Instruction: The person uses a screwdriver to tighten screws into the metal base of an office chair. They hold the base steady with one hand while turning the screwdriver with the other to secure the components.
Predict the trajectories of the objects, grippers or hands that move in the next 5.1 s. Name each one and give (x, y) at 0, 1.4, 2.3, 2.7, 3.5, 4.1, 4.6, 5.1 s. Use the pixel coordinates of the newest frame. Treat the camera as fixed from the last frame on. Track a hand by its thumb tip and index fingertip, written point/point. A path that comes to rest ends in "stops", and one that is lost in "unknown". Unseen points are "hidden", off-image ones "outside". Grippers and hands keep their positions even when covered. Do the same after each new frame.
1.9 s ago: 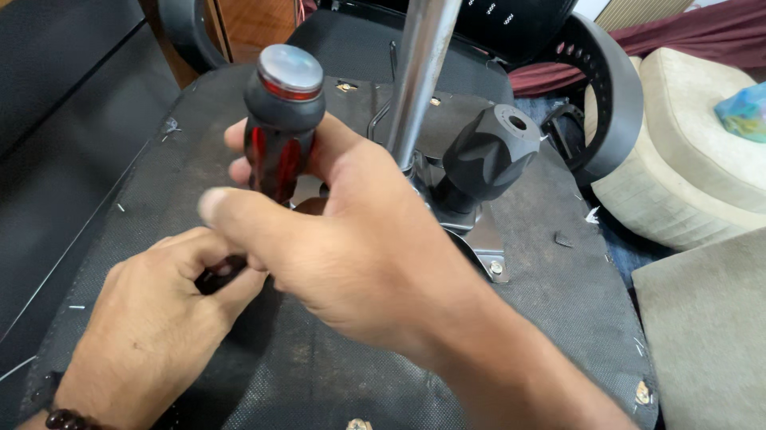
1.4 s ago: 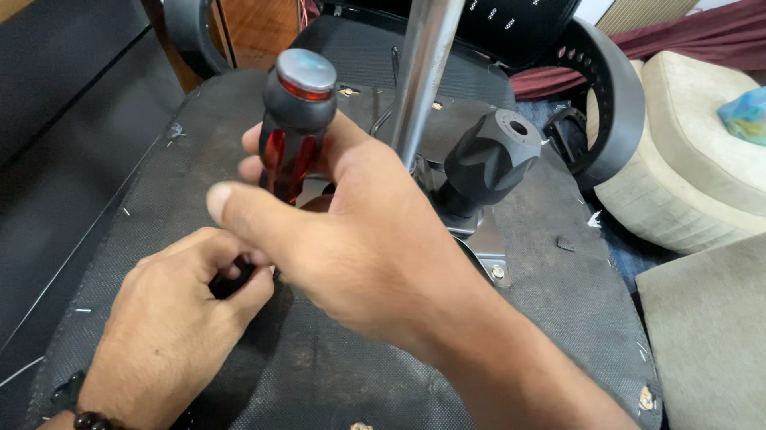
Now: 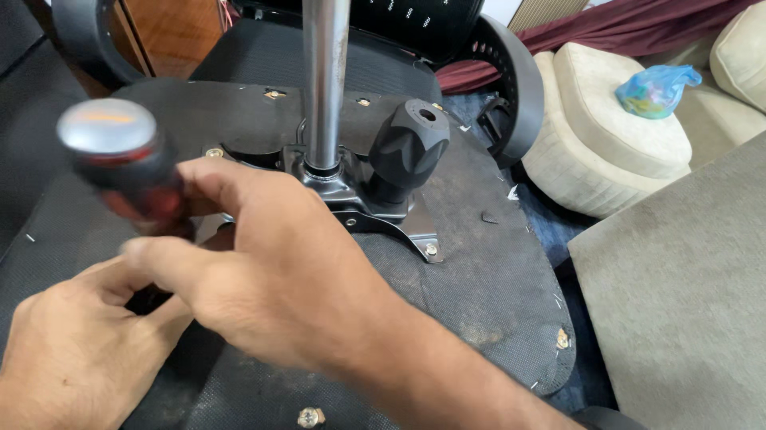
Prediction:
red and black screwdriver: (146, 201) (208, 180) (201, 181) (151, 140) (135, 148) (101, 138) (136, 131) (154, 187)
left hand: (207, 289)/(173, 273) (191, 283)/(177, 260) (203, 265)/(181, 254) (196, 265)/(174, 255) (202, 267)/(174, 258) (197, 270)/(175, 258) (191, 280)/(167, 270) (206, 267)/(181, 258)
right hand: (123, 259)/(139, 220) (145, 222)/(169, 180) (119, 203)/(195, 195) (112, 170)/(166, 151) (85, 182)/(108, 193) (34, 178)/(123, 136) (69, 144)/(99, 125) (134, 92)/(127, 127)

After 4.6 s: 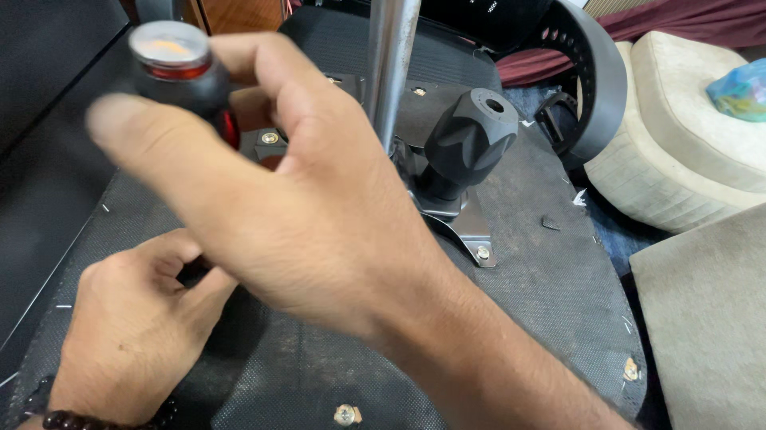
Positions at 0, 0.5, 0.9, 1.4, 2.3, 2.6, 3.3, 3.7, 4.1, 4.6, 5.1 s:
red and black screwdriver: (206, 113) (218, 174) (234, 82) (235, 119) (210, 131) (114, 159) (221, 149) (187, 118) (239, 136) (212, 126) (219, 128)
left hand: (239, 267)/(216, 254) (254, 255)/(231, 244) (250, 257)/(226, 253) (230, 265)/(223, 243) (241, 266)/(226, 258) (226, 265)/(219, 255) (243, 269)/(228, 266) (234, 262)/(231, 243) (236, 266)/(237, 253) (240, 264)/(233, 249) (247, 255)/(237, 235)
right hand: (143, 123)/(171, 106) (208, 71)/(196, 110) (159, 61)/(182, 76) (139, 65)/(181, 65) (121, 134)/(184, 108) (117, 159)/(194, 141) (121, 167)/(248, 152) (115, 164)/(221, 128) (116, 128)/(207, 137) (113, 130)/(228, 120) (149, 149)/(262, 147)

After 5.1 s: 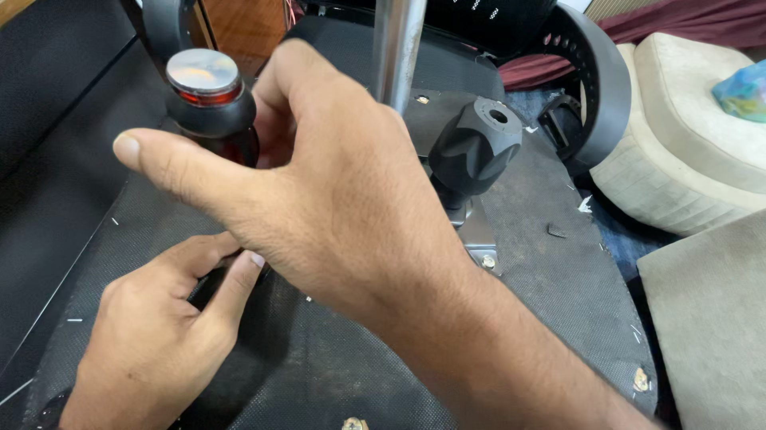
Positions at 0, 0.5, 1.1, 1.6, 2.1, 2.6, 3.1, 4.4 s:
red and black screwdriver: (227, 141) (255, 126) (264, 107) (262, 98) (256, 95) (249, 64) (244, 107) (269, 125)
left hand: (255, 262)/(244, 241) (262, 258)/(239, 264) (263, 257)/(239, 244) (261, 258)/(237, 246) (257, 261)/(236, 263) (262, 257)/(238, 249) (260, 261)/(238, 255) (259, 255)/(247, 236)
right hand: (161, 164)/(268, 157) (138, 107)/(222, 110) (210, 108)/(231, 78) (199, 83)/(218, 52) (183, 71)/(190, 57) (217, 75)/(208, 62) (194, 99)/(200, 64) (177, 113)/(242, 157)

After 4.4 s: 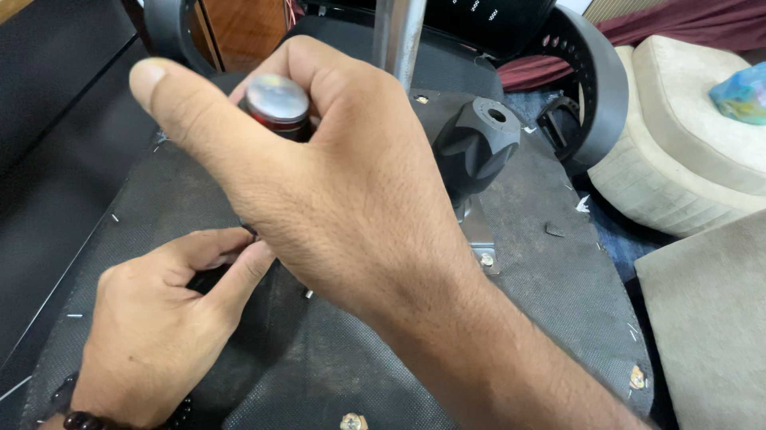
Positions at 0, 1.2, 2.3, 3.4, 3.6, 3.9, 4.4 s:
red and black screwdriver: (278, 125) (228, 160) (223, 124) (225, 99) (270, 92) (245, 151) (247, 90)
left hand: (264, 255)/(251, 236) (259, 259)/(245, 251) (252, 273)/(233, 265) (256, 249)/(237, 245) (268, 247)/(257, 227) (261, 250)/(244, 242) (262, 254)/(243, 237)
right hand: (188, 112)/(250, 157) (129, 180)/(241, 169) (161, 117)/(188, 66) (166, 101)/(178, 53) (224, 84)/(253, 58) (237, 58)/(232, 27) (186, 75)/(209, 38)

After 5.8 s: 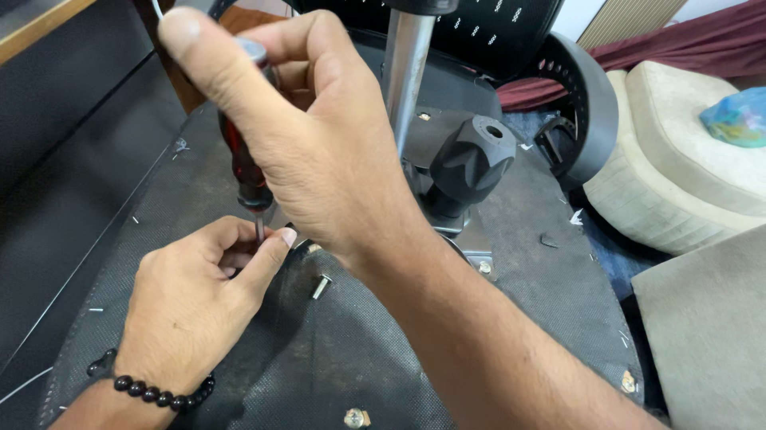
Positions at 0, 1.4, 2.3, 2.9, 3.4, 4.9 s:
red and black screwdriver: (243, 153) (239, 116) (222, 82) (343, 113) (342, 156) (277, 168)
left hand: (282, 243)/(257, 256) (263, 256)/(246, 267) (276, 264)/(250, 266) (300, 239)/(279, 246) (292, 253)/(273, 256) (278, 245)/(271, 223)
right hand: (201, 38)/(246, 78) (185, 89)/(219, 156) (198, 100)/(195, 176) (258, 49)/(273, 107) (265, 101)/(270, 189) (233, 200)/(256, 200)

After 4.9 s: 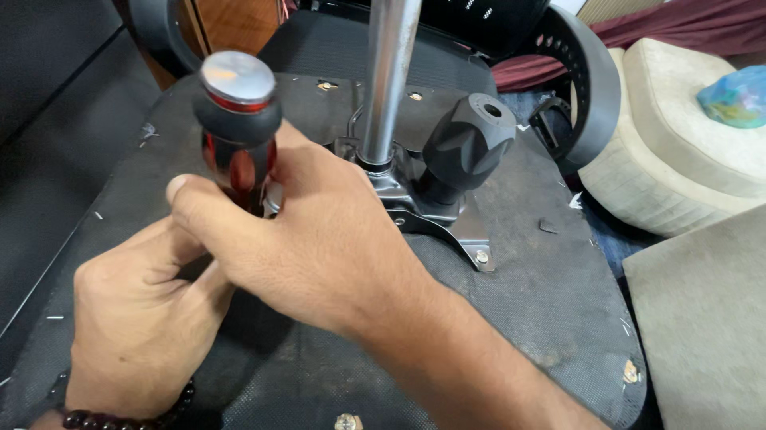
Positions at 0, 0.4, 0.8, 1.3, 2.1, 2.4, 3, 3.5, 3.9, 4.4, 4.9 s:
red and black screwdriver: (242, 158) (221, 138) (219, 131) (203, 119) (219, 132) (194, 128) (218, 143) (290, 152) (208, 144) (240, 122) (254, 109)
left hand: (251, 242)/(243, 218) (245, 236)/(240, 228) (241, 233)/(239, 221) (234, 233)/(234, 240) (246, 235)/(242, 238) (251, 232)/(243, 231) (247, 251)/(242, 245) (271, 244)/(261, 239) (257, 244)/(240, 271) (253, 247)/(243, 248) (262, 234)/(249, 246)
right hand: (186, 197)/(220, 194) (183, 192)/(244, 189) (180, 185)/(247, 193) (169, 187)/(237, 196) (145, 164)/(217, 144) (176, 196)/(196, 170) (215, 214)/(208, 181) (249, 203)/(261, 148) (183, 201)/(209, 154) (175, 160)/(212, 132) (165, 96)/(242, 62)

